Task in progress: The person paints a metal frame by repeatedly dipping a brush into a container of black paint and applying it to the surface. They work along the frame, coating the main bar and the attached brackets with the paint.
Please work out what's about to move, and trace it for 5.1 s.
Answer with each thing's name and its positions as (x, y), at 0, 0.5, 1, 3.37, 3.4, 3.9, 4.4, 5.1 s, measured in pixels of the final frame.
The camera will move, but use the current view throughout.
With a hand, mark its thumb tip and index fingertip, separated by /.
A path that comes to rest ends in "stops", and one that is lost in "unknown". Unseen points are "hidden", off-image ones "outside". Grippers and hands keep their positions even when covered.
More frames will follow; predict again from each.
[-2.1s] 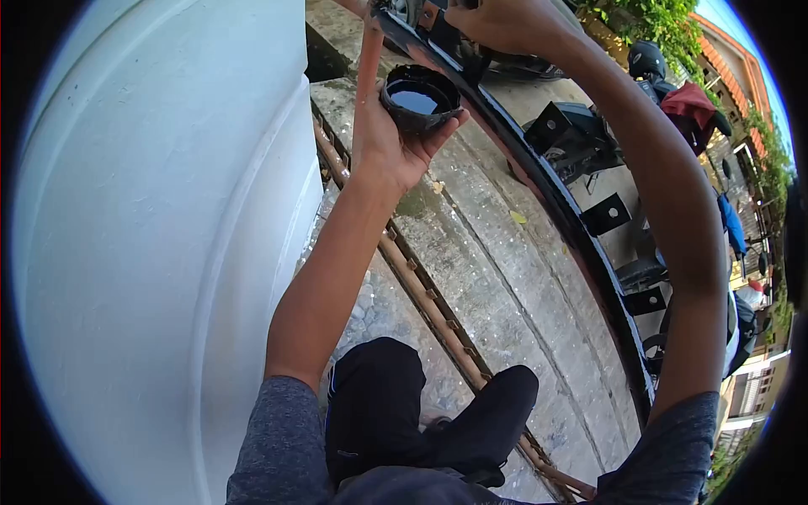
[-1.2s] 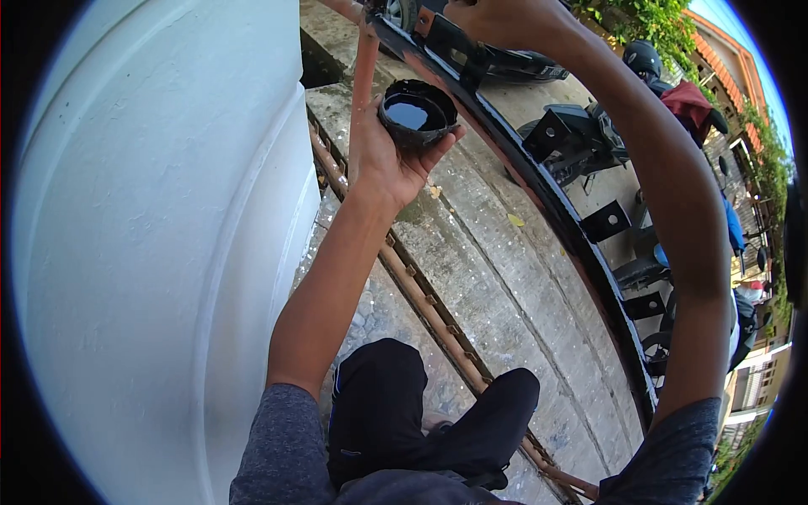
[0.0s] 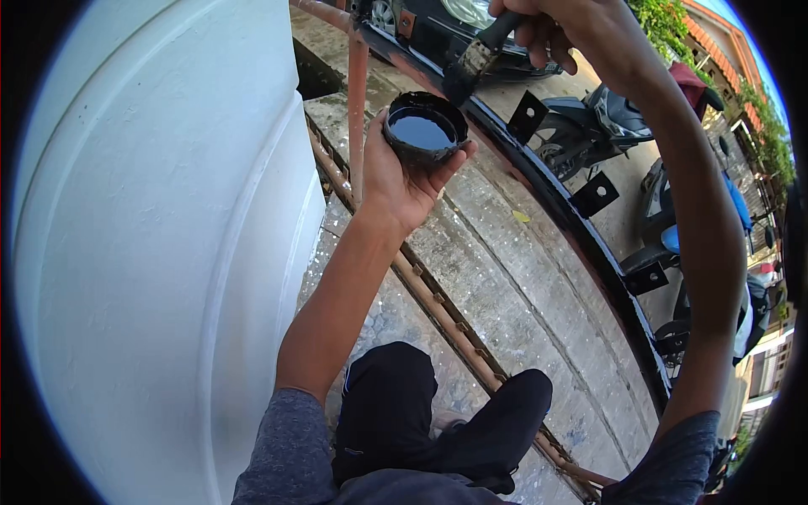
small round black paint container: (425, 129) (402, 105) (379, 63) hidden hidden hidden (360, 94) (363, 103)
paintbrush with gray and yellow handle: (489, 42) (437, 35) (393, 3) hidden hidden hidden hidden (389, 19)
left hand: (382, 110)/(442, 115) (363, 85)/(419, 85) (346, 55)/(391, 46) unknown
right hand: outside/(501, 11) (456, 12)/(443, 15) outside unknown

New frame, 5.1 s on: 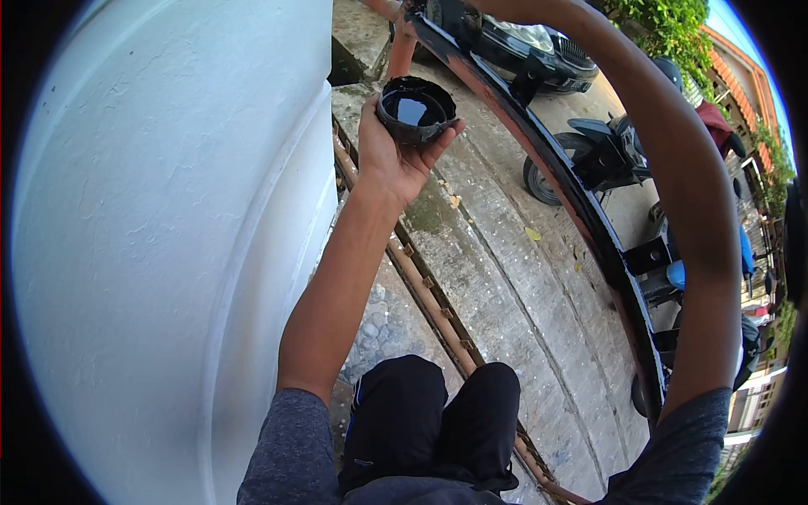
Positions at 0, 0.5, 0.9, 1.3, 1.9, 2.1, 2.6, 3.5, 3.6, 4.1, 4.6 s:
small round black paint container: (417, 110) (439, 148) (462, 178) (480, 228) (547, 319) (558, 338) (594, 400) outside outside outside outside
paintbrush with gray and yellow handle: (470, 18) (509, 35) (551, 58) (613, 126) (685, 365) (672, 411) (691, 453) outside outside hidden hidden
left hand: (373, 97)/(428, 97) (395, 124)/(454, 131) (415, 145)/(477, 162) (446, 195)/(503, 212) (529, 285)/(566, 303) (542, 300)/(576, 329) (593, 362)/(610, 395) outside outside outside outside
right hand: outside outside/(532, 1) (572, 46)/(581, 49) (647, 132)/(633, 126) (677, 390)/(679, 377) (667, 434)/(675, 416) (686, 474)/(696, 462) unknown

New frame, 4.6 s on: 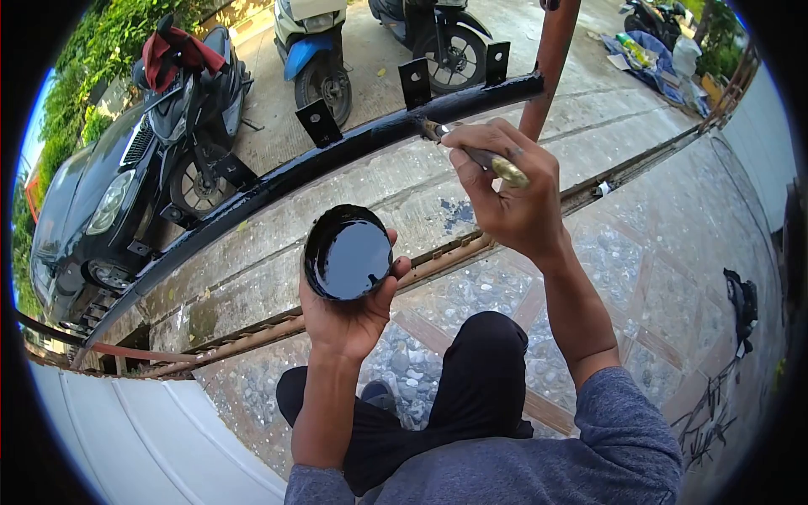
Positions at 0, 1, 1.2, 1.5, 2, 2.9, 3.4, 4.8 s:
small round black paint container: (347, 254) (369, 236) (373, 235) (390, 240) (408, 196) (402, 197) (399, 205) (354, 265)
paintbrush with gray and yellow handle: (465, 146) (399, 243) (408, 242) (425, 234) (466, 229) (510, 90) (455, 73) (500, 84)
left hand: (315, 243)/(370, 219) (325, 219)/(381, 210) (329, 217)/(387, 210) (346, 220)/(405, 217) (367, 181)/(418, 175) (364, 187)/(415, 181) (365, 194)/(414, 185) (324, 249)/(372, 248)
right hand: (462, 158)/(462, 135) (409, 261)/(410, 228) (413, 254)/(420, 226) (432, 227)/(440, 207) (482, 250)/(478, 232) (519, 85)/(511, 74) (456, 61)/(451, 62) (507, 73)/(502, 73)

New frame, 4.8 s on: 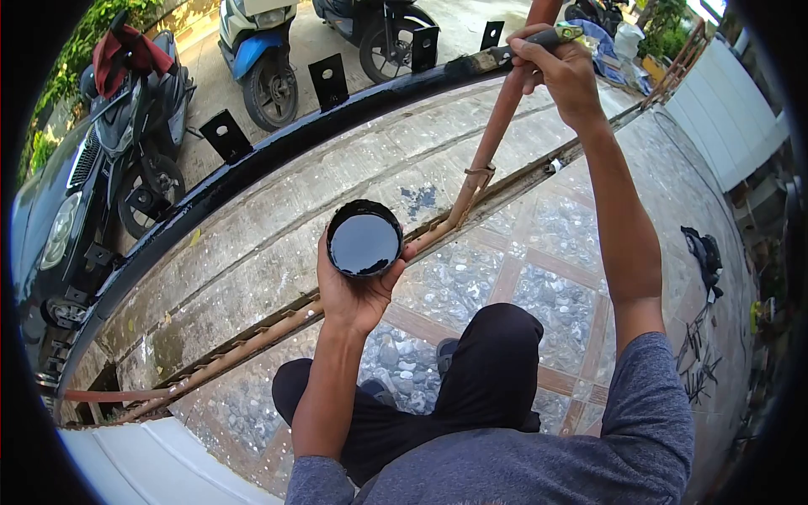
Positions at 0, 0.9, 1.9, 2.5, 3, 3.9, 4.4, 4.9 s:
small round black paint container: (364, 240) (359, 247) (371, 240) (367, 240) (308, 236) (270, 248) (262, 252) (253, 259)
paintbrush with gray and yellow handle: (513, 52) (496, 93) (534, 60) (333, 91) (282, 166) (355, 166) (266, 213) (140, 224)
left hand: (326, 226)/(383, 219) (322, 232)/(375, 224) (337, 226)/(388, 219) (329, 227)/(378, 221) (271, 233)/(314, 215) (237, 249)/(273, 225) (227, 256)/(264, 231) (220, 261)/(256, 237)
right hand: (521, 43)/(513, 43) (487, 93)/(489, 83) (516, 61)/(514, 55) (318, 102)/(320, 93) (294, 168)/(287, 149) (364, 170)/(358, 154) (278, 225)/(271, 204) (154, 237)/(140, 214)

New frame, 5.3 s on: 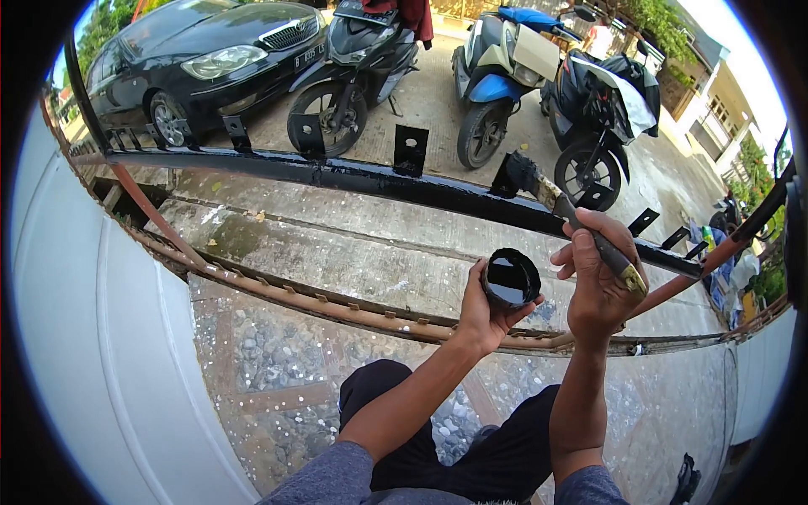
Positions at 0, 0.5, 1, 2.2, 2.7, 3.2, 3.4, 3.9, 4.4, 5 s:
small round black paint container: (511, 279) (505, 278) (499, 277) (497, 289) (528, 306) (555, 319) (577, 324) (627, 335) (645, 342) (620, 343)
paintbrush with gray and yellow handle: (571, 213) (485, 180) (480, 183) (322, 198) (395, 241) (672, 365) (676, 383) (657, 393) (662, 358) (667, 300)
left hand: (481, 258)/(521, 265) (471, 260)/(513, 264) (470, 258)/(510, 265) (469, 265)/(508, 269) (483, 269)/(517, 268) (541, 293)/(568, 310) (568, 302)/(592, 315) (626, 320)/(639, 330) (646, 328)/(653, 334) (623, 332)/(627, 328)
right hand: (582, 234)/(583, 211) (495, 197)/(491, 174) (486, 197)/(479, 178) (329, 207)/(320, 188) (410, 261)/(397, 243) (682, 381)/(682, 370) (684, 396)/(684, 389) (662, 407)/(659, 397) (662, 371)/(655, 359) (666, 312)/(661, 303)

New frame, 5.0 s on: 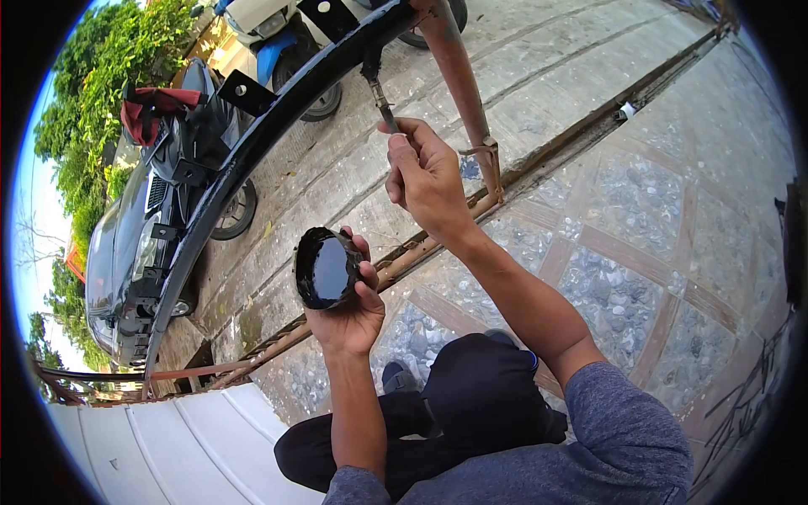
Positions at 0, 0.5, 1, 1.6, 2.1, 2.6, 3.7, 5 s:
small round black paint container: (327, 268) (320, 266) (328, 236) (334, 235) (321, 237) (320, 243) (317, 249) (343, 221)
paintbrush with gray and yellow handle: (386, 114) (437, 147) (571, 243) (555, 187) (377, 11) (328, 114) (448, 186) (455, 93)
left hand: (304, 262)/(343, 228) (300, 261)/(338, 225) (303, 223)/(352, 202) (305, 226)/(344, 206) (294, 231)/(329, 208) (289, 234)/(331, 216) (293, 236)/(328, 217) (321, 209)/(368, 191)
right hand: (402, 131)/(391, 123) (456, 175)/(440, 166) (566, 272)/(567, 234) (565, 212)/(565, 165) (384, 28)/(356, 11) (338, 128)/(315, 105) (449, 205)/(445, 170) (463, 99)/(451, 77)

